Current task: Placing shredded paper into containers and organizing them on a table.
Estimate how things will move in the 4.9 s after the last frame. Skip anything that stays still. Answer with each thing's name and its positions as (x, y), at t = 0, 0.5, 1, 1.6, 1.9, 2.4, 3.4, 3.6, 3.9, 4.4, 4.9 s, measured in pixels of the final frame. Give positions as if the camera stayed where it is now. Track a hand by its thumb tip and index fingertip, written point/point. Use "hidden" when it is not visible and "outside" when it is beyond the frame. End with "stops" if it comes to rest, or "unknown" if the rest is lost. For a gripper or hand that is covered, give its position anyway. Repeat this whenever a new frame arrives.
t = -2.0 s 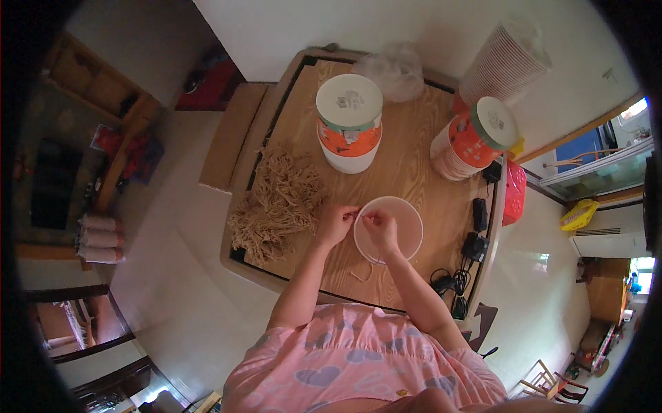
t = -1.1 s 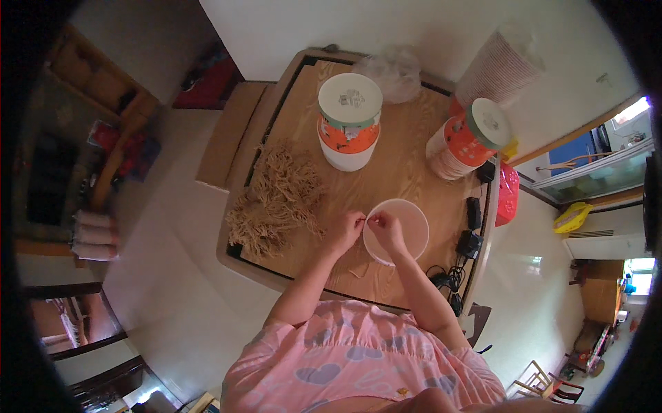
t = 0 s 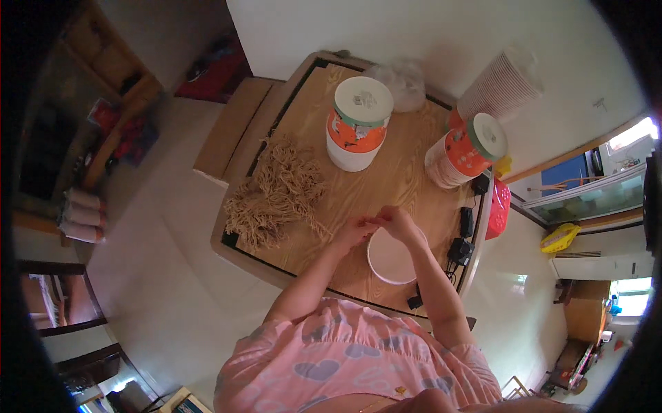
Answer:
open paper bucket with white interior: (397, 253) (395, 253) (387, 261) (396, 265) (395, 266) (394, 270) stops
short piece of tan twine: (373, 223) (387, 220) (375, 223) (392, 232) (385, 233) (380, 230) (389, 226) (382, 230) (380, 232) (369, 239) (373, 238)
left hand: (375, 225)/(377, 224) (378, 226)/(378, 227) (374, 218)/(374, 218) (379, 241)/(379, 242) (377, 240)/(376, 240) (379, 237)/(377, 235) (376, 232)/(375, 234) (377, 231)/(376, 233) (376, 233)/(376, 234) (360, 246)/(360, 242) (370, 245)/(371, 241)
right hand: (377, 222)/(379, 220) (396, 209)/(395, 211) (374, 230)/(376, 229) (399, 217)/(396, 221) (391, 226)/(390, 233) (380, 229)/(380, 230) (395, 214)/(391, 229) (387, 219)/(390, 233) (385, 229)/(386, 234) (384, 234)/(385, 236) (382, 236)/(382, 235)

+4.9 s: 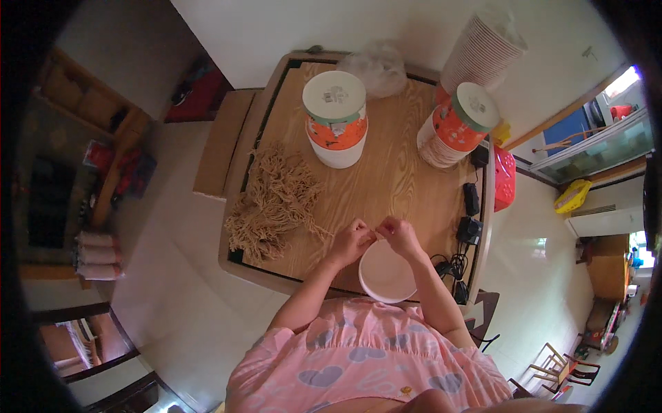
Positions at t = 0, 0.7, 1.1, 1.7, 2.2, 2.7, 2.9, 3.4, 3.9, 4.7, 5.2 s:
open paper bucket with white interior: (390, 269) (387, 270) (385, 270) (386, 270) (382, 271) (383, 273) (383, 273) (383, 274) (405, 265) (405, 265) (386, 276)
short piece of tan twine: (373, 232) (365, 235) (369, 232) (368, 231) (360, 238) (360, 244) (360, 241) (367, 239) (355, 247) (349, 249) (359, 239)
left hand: (371, 240)/(371, 236) (360, 229)/(364, 232) (363, 232)/(367, 233) (363, 233)/(364, 230) (353, 237)/(355, 236) (353, 242)/(355, 241) (356, 242)/(357, 240) (363, 238)/(364, 238) (361, 238)/(360, 235) (356, 240)/(355, 237) (354, 236)/(354, 234)
right hand: (382, 229)/(383, 228) (371, 235)/(374, 233) (374, 234)/(373, 229) (371, 233)/(374, 231) (363, 241)/(369, 234) (366, 241)/(370, 237) (368, 240)/(370, 237) (368, 241)/(373, 232) (386, 336)/(399, 373) (398, 317)/(395, 328) (361, 243)/(364, 236)

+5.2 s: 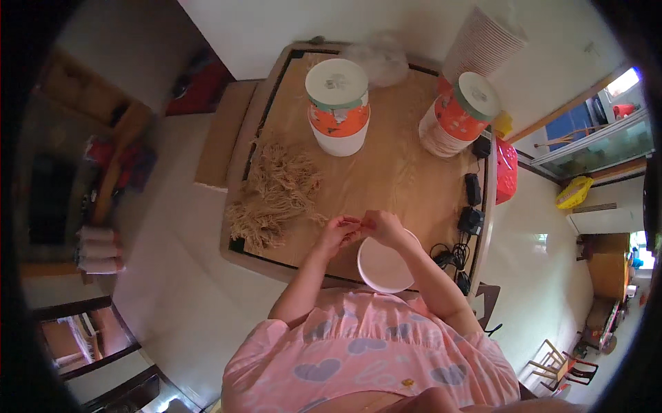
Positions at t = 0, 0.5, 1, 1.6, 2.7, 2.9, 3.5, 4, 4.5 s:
short piece of tan twine: (361, 226) (362, 226) (357, 227) (360, 228) (364, 222) (363, 222) (359, 221) (365, 211) (368, 208)
left hand: (356, 223)/(356, 221) (357, 230)/(358, 223) (354, 228)/(352, 221) (353, 223)/(353, 223) (360, 222)/(360, 218) (357, 219)/(359, 213) (345, 209)/(345, 208) (358, 207)/(362, 207) (363, 205)/(361, 204)
right hand: (363, 231)/(366, 223) (366, 227)/(367, 223) (368, 226)/(367, 224) (366, 228)/(369, 222) (370, 224)/(372, 220) (369, 221)/(371, 218) (369, 221)/(370, 219) (371, 215)/(373, 213) (372, 208)/(374, 210)

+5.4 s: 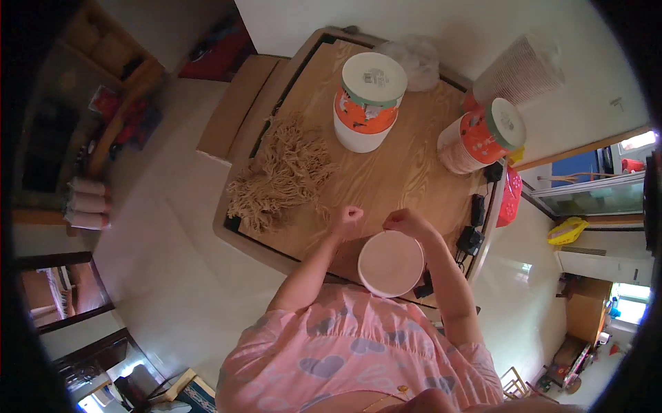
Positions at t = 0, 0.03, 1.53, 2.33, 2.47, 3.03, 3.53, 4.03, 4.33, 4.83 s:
open paper bucket with white interior: (391, 263) (390, 264) (383, 272) (386, 272) (386, 271) (386, 272) (386, 271) (384, 271) (384, 269) (376, 223)
short piece of tan twine: (374, 227) (374, 228) (381, 235) (384, 235) (382, 233) (380, 237) (382, 235) (385, 237) (380, 234) (399, 204)
left hand: (364, 215)/(364, 214) (363, 219)/(363, 217) (374, 232)/(380, 222) (380, 231)/(379, 231) (379, 231)/(378, 230) (375, 232)/(372, 231) (375, 225)/(373, 224) (377, 241)/(376, 240) (371, 223)/(370, 221) (369, 200)/(368, 198)
right hand: (387, 228)/(388, 229) (386, 227)/(387, 229) (388, 239)/(387, 240) (390, 239)/(389, 237) (387, 234)/(388, 237) (383, 237)/(384, 240) (388, 244)/(390, 239) (394, 239)/(397, 235) (390, 241)/(394, 236) (400, 211)/(405, 209)

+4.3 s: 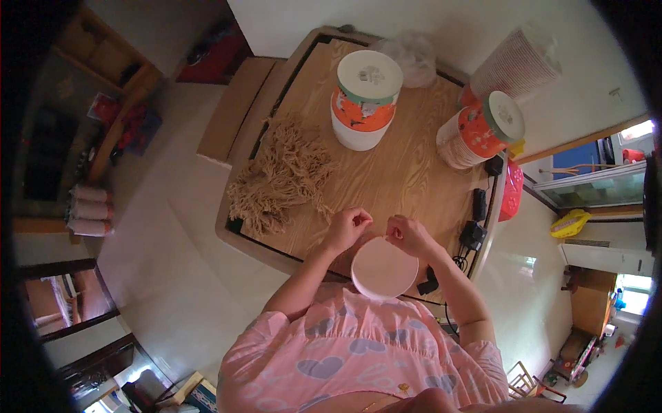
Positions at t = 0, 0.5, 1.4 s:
open paper bucket with white interior: (385, 267) (376, 221) (385, 221)
short piece of tan twine: (380, 232) (398, 201) (349, 236)
left hand: (370, 221)/(369, 219) (367, 198)/(366, 196) (342, 238)/(343, 237)
right hand: (390, 238)/(394, 234) (399, 208)/(404, 205) (416, 220)/(420, 221)

